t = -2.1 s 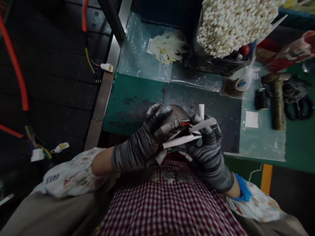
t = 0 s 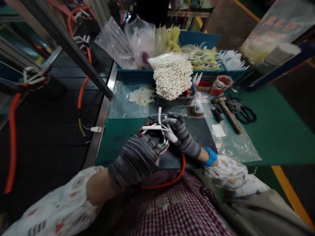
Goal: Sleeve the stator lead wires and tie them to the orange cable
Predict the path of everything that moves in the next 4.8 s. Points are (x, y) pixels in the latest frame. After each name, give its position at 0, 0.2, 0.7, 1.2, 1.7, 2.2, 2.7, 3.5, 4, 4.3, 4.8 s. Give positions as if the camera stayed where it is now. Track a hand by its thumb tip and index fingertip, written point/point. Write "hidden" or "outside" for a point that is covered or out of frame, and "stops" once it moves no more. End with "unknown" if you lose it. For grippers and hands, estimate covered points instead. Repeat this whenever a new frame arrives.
thin white cable tie: hidden hidden hidden hidden (192, 140) (170, 162) (155, 135) (160, 144) (162, 150) (162, 143) (165, 145)
left hand: (160, 153)/(160, 151) (153, 157)/(157, 147) (144, 152)/(157, 150) (147, 152)/(158, 149) (161, 151)/(158, 149) (164, 154)/(157, 150) stops
right hand: (168, 131)/(163, 124) (185, 107)/(186, 102) (187, 90)/(194, 87) (186, 90)/(193, 89) (204, 116)/(208, 113) (187, 178)/(175, 173) (157, 145)/(156, 144) (166, 147)/(164, 146) (170, 179)/(164, 180) (168, 157)/(163, 156) (153, 133)/(150, 132)

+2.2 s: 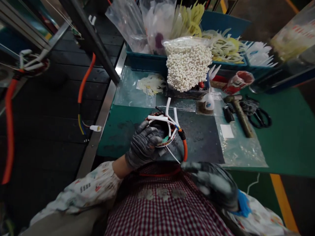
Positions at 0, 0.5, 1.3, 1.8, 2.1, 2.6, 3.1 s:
thin white cable tie: (173, 155) (160, 127) (165, 136) (167, 142) (167, 136) (169, 137) (172, 139)
left hand: (166, 146)/(160, 141) (165, 144)/(164, 142) (168, 144)/(162, 141) (168, 144)/(162, 142) (166, 145)/(162, 141) (166, 144)/(165, 142) (149, 139)/(158, 141)
right hand: (188, 173)/(176, 167) (161, 137)/(160, 136) (171, 140)/(168, 139) (172, 172)/(165, 172) (170, 150)/(165, 148) (159, 124)/(155, 123) (161, 123)/(159, 110)

